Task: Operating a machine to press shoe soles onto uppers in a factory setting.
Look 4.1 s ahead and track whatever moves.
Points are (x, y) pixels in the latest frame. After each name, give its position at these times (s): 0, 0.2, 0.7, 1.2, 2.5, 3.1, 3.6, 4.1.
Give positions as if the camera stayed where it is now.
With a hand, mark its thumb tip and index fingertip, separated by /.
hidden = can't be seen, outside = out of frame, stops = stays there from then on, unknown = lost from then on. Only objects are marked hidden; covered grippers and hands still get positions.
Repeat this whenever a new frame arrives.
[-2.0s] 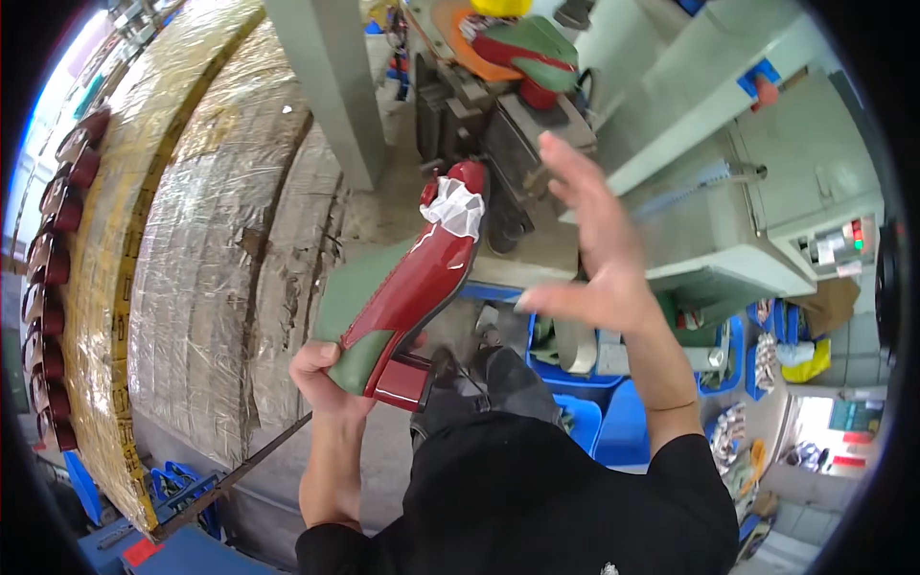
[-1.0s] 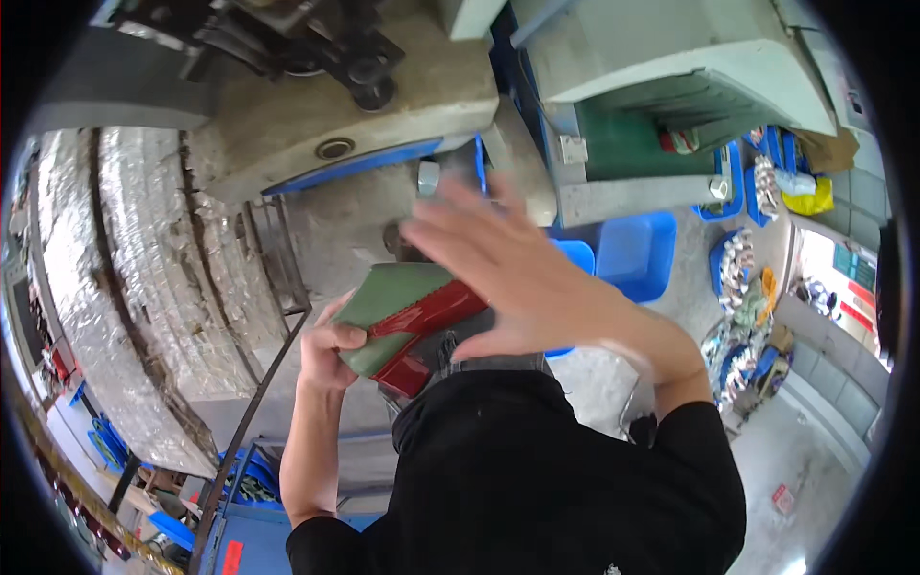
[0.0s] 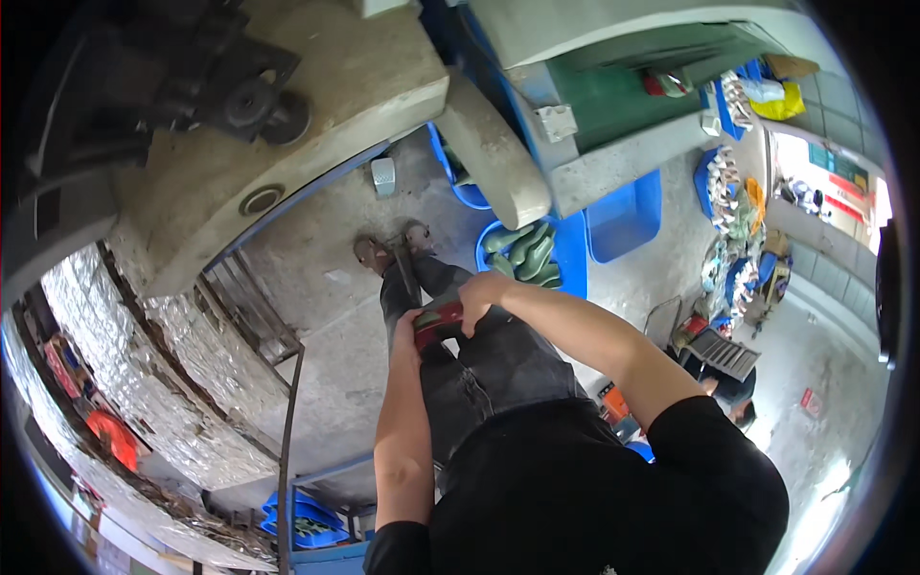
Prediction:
red heeled shoe with green last: (440, 318) (431, 327) (459, 339) (516, 317) hidden hidden hidden hidden
left hand: (418, 305)/(429, 308) (409, 310)/(426, 311) (446, 311)/(458, 324) (494, 279)/(510, 306) unknown
right hand: (472, 336)/(475, 310) (468, 342)/(465, 321) (491, 367)/(493, 352) (550, 343)/(549, 323) (651, 127)/(649, 113) (710, 151)/(688, 143) unknown

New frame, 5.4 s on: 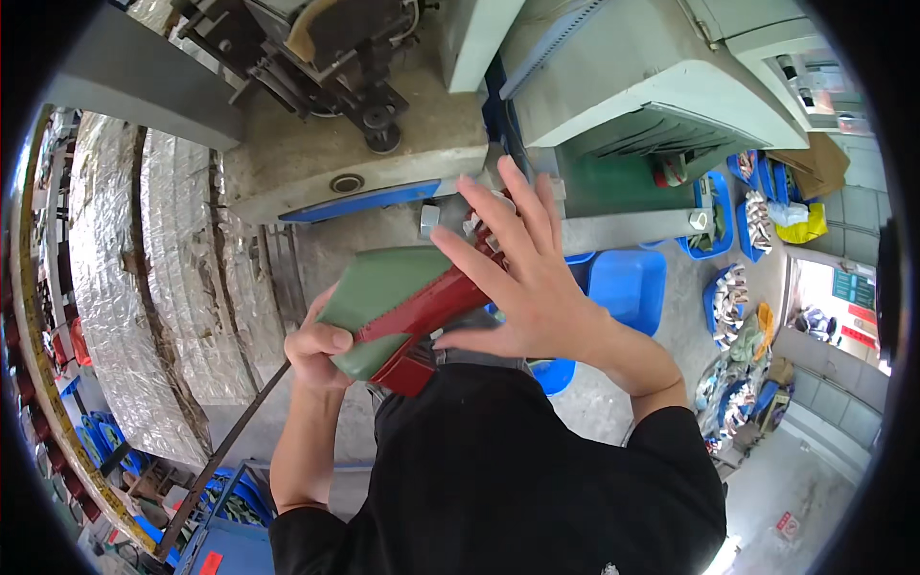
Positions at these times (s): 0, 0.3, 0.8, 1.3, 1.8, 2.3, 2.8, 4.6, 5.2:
red heeled shoe with green last: (417, 305) (421, 308) (448, 338) (443, 320) (435, 329) (425, 341) (497, 334) hidden hidden
red heeled shoe with green last: (670, 170) (670, 170) (670, 170) (670, 170) (670, 170) (670, 170) (670, 170) (678, 172) (663, 235)
left hand: (333, 345)/(381, 271) (366, 328)/(398, 280) (431, 324)/(442, 329) (422, 304)/(435, 308) (423, 312)/(432, 320) (426, 320)/(435, 334) (502, 306)/(500, 327) outside outside
right hand: (453, 337)/(439, 235) (451, 330)/(435, 244) (454, 336)/(469, 336) (453, 325)/(469, 323) (454, 332)/(467, 322) (445, 356)/(454, 349) (513, 350)/(520, 345) (680, 178)/(688, 177) (672, 272)/(655, 251)

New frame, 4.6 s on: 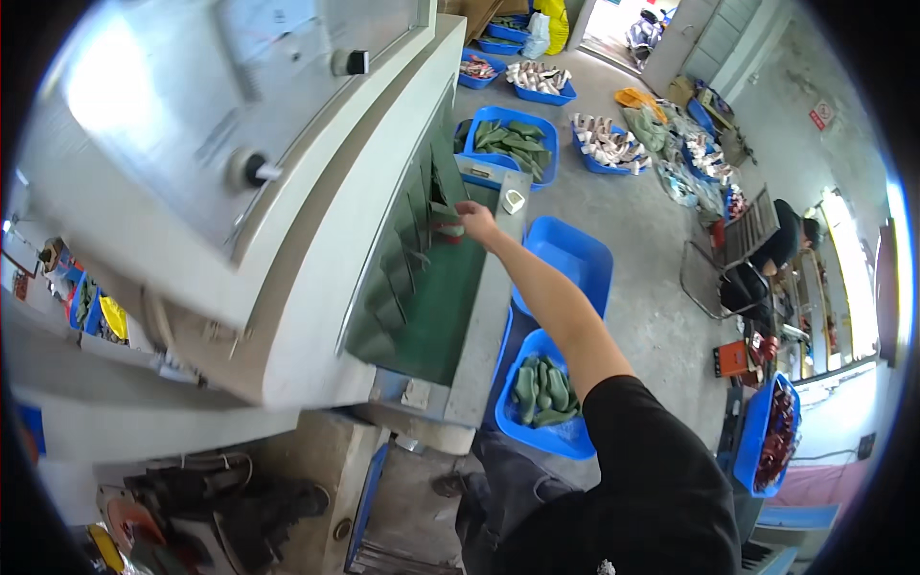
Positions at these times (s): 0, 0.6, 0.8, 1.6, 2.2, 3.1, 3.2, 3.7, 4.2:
red heeled shoe with green last: (151, 553) (160, 556) outside outside outside (504, 508) (511, 503) (499, 494) (496, 519)
red heeled shoe with green last: (448, 223) (504, 350) (341, 505) (146, 543) (159, 542) stops
left hand: outside (162, 540)/(151, 540) outside outside outside (489, 517)/(500, 507) (496, 505)/(506, 496) (483, 497)/(491, 490) (481, 513)/(494, 506)
right hand: (456, 221)/(458, 204) (545, 352)/(516, 349) (385, 521)/(351, 480) (168, 568)/(141, 531) outside (508, 514)/(514, 496) (510, 502)/(517, 488) (506, 497)/(510, 474) (509, 518)/(509, 503)

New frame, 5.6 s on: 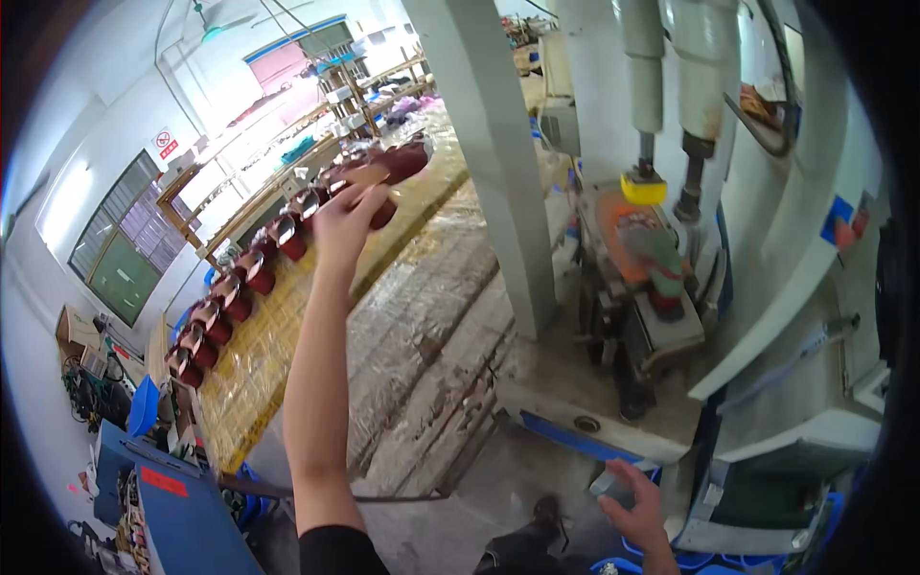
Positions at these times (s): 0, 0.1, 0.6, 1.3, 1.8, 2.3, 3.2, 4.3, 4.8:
red heeled shoe with green last: (377, 172) (404, 139) (422, 116) hidden hidden hidden hidden hidden hidden
red heeled shoe with green last: (654, 259) (654, 259) (654, 259) (667, 226) (654, 238) (535, 346) (576, 491) (554, 539) (561, 574)
red heeled shoe with green last: hidden hidden hidden (816, 502) (743, 564) (678, 246) (675, 231) stops
left hand: (381, 196)/(375, 188) (418, 145)/(403, 151) (442, 120)/(426, 120) (673, 226)/(662, 220) (665, 248)/(643, 221) (497, 373)/(519, 349) (564, 476)/(575, 480) (562, 527)/(560, 539) (573, 565)/(561, 573)
right hand: (605, 504)/(622, 463) (624, 495)/(638, 466) (667, 532)/(680, 521) (818, 501)/(830, 497) outside/(753, 564) (683, 264)/(691, 245) (589, 511)/(598, 482) (574, 544)/(569, 556) outside

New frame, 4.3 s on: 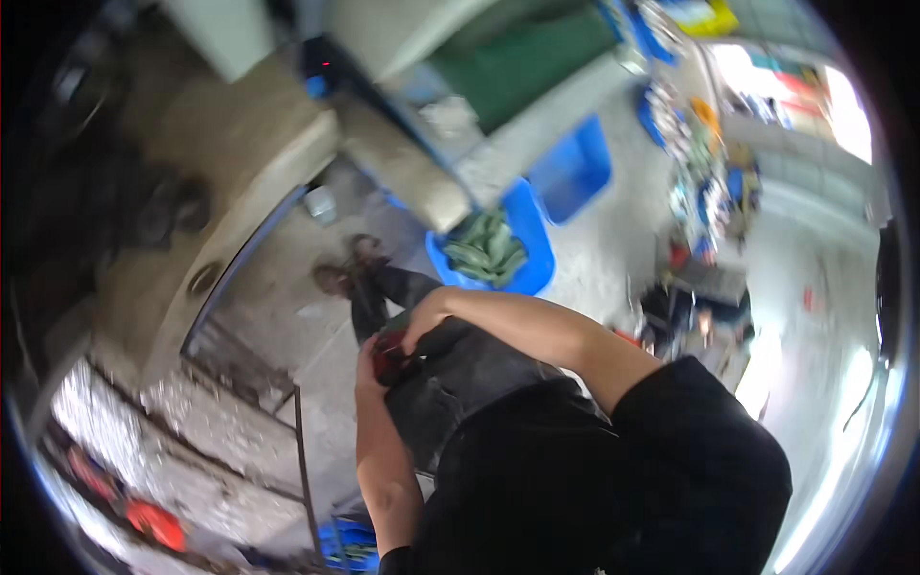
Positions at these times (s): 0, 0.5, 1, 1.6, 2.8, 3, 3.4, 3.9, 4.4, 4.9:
red heeled shoe with green last: (391, 354) (432, 340) (438, 344) outside hidden hidden hidden hidden hidden hidden
red heeled shoe with green last: hidden hidden hidden hidden hidden hidden hidden (176, 522) (225, 485) (373, 367)
red heeled shoe with green last: hidden hidden hidden hidden (454, 29) (520, 45) (619, 180) hidden hidden hidden
left hand: (376, 332)/(393, 332) (435, 317)/(441, 329) (442, 319)/(448, 329) outside unknown
right hand: (410, 359)/(425, 352) (461, 363)/(456, 345) (502, 371)/(485, 355) outside (419, 37)/(436, 21) (517, 53)/(521, 45) (714, 299)/(671, 146) unknown

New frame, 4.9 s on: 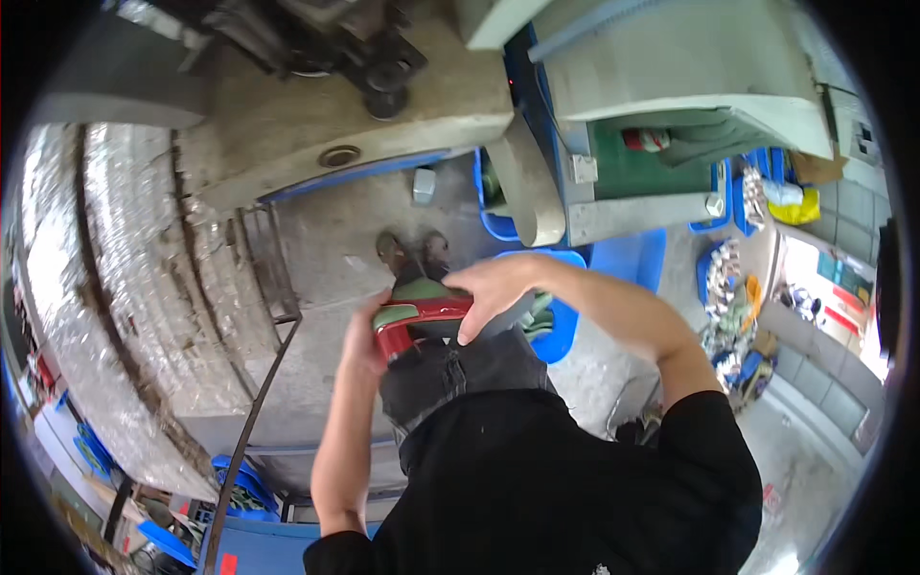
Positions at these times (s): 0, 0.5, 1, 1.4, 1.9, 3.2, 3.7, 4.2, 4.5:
red heeled shoe with green last: (424, 310) (456, 306) (445, 312) (446, 318) (501, 355) hidden hidden hidden hidden
red heeled shoe with green last: (647, 139) (647, 139) (647, 139) (647, 139) (647, 139) (647, 139) (647, 139) (695, 228) (703, 122)
left hand: (387, 299)/(408, 297) (428, 294)/(443, 298) (426, 300)/(433, 308) (415, 301)/(425, 317) (496, 327)/(490, 340) unknown
right hand: (472, 349)/(451, 306) (481, 319)/(482, 303) (466, 331)/(475, 324) (451, 351)/(454, 346) (494, 366)/(490, 367) (509, 234)/(503, 164) (655, 158)/(664, 151) (702, 259)/(683, 239) (731, 216)/(709, 138)

